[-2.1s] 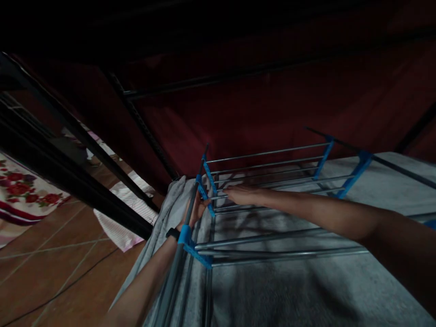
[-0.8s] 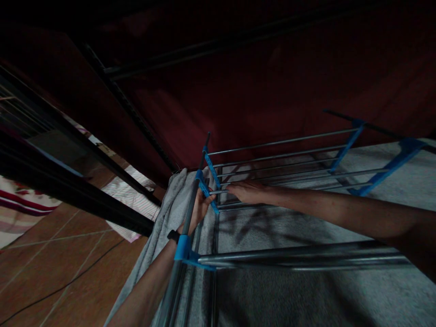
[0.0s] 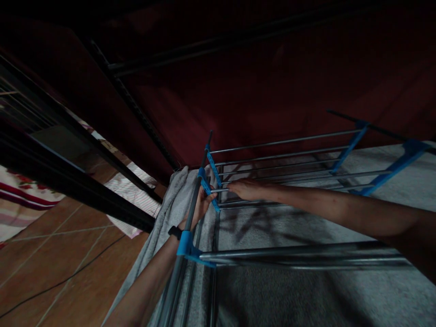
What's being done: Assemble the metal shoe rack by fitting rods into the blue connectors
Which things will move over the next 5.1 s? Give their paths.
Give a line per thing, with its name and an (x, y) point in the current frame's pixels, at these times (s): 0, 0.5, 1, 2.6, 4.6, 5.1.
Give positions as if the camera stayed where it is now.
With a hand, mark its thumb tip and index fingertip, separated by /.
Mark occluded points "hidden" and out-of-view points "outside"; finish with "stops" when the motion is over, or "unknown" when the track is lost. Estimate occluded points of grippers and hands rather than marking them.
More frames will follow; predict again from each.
metal shoe rack with blue connectors: (290, 209) (290, 205) (288, 200) (289, 203) (290, 208) (281, 202)
left hand: (218, 193)/(213, 192) (219, 201)/(217, 192) (222, 205)/(221, 200) (221, 203)/(220, 205) unknown
right hand: (230, 191)/(230, 196) (233, 207)/(224, 207) (231, 206)/(232, 207) (228, 201)/(230, 207) (371, 208)/(376, 209) (363, 182)/(357, 185)

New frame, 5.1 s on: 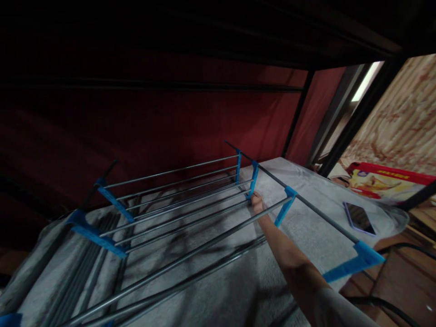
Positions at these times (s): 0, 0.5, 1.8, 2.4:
metal shoe rack with blue connectors: (201, 223) (196, 226) (205, 218) (207, 215)
right hand: (249, 191)/(247, 194) (251, 200)/(249, 197) stops

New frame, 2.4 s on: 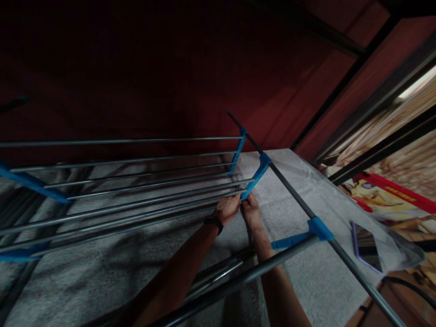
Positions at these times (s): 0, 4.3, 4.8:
metal shoe rack with blue connectors: (181, 209) (133, 246) (150, 256)
thin metal rod: (187, 295) (187, 295) (152, 303)
left hand: (240, 202)/(242, 195) (215, 223)/(216, 216) outside/(189, 306)

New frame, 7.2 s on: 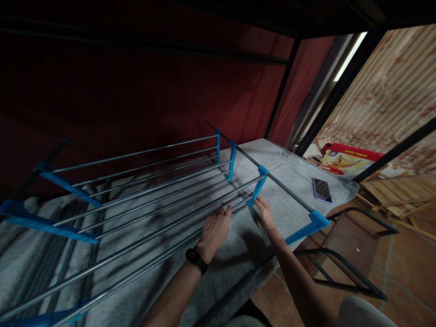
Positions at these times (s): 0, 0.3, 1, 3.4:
metal shoe rack with blue connectors: (184, 207) (184, 207) (184, 206) (173, 221)
thin metal rod: (187, 223) (187, 226) (188, 234) (178, 246)
left hand: (223, 217)/(230, 208) (225, 218)/(232, 209) (225, 218)/(232, 209) (205, 243)/(213, 229)

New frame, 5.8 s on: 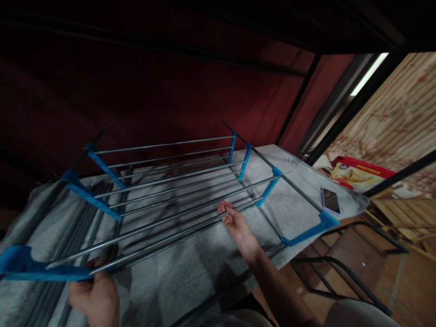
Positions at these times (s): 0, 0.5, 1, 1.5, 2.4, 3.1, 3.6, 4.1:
thin metal rod: (191, 232) (193, 229) (197, 231) (201, 230) hidden (196, 232) (200, 240) (194, 255)
thin metal rod: (191, 228) (192, 226) (197, 226) (198, 225) (200, 219) (197, 226) (200, 233) (196, 233)

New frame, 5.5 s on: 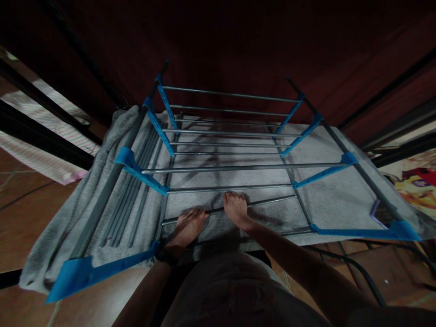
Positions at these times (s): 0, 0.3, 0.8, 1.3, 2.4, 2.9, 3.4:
thin metal rod: (228, 208) (228, 209) (227, 210) (226, 210) (229, 202) (230, 202) (235, 195)
left hand: (205, 215)/(204, 218) (207, 217)/(204, 220) (206, 217)/(204, 220) (207, 217)/(204, 220) (203, 210)/(202, 213) (199, 211)/(203, 209) (203, 204)/(204, 203)
right hand: (225, 196)/(225, 199) (225, 198)/(225, 201) (224, 200)/(225, 203) (224, 200)/(225, 204) (264, 198)/(262, 194) (277, 188)/(276, 190) (284, 181)/(284, 185)

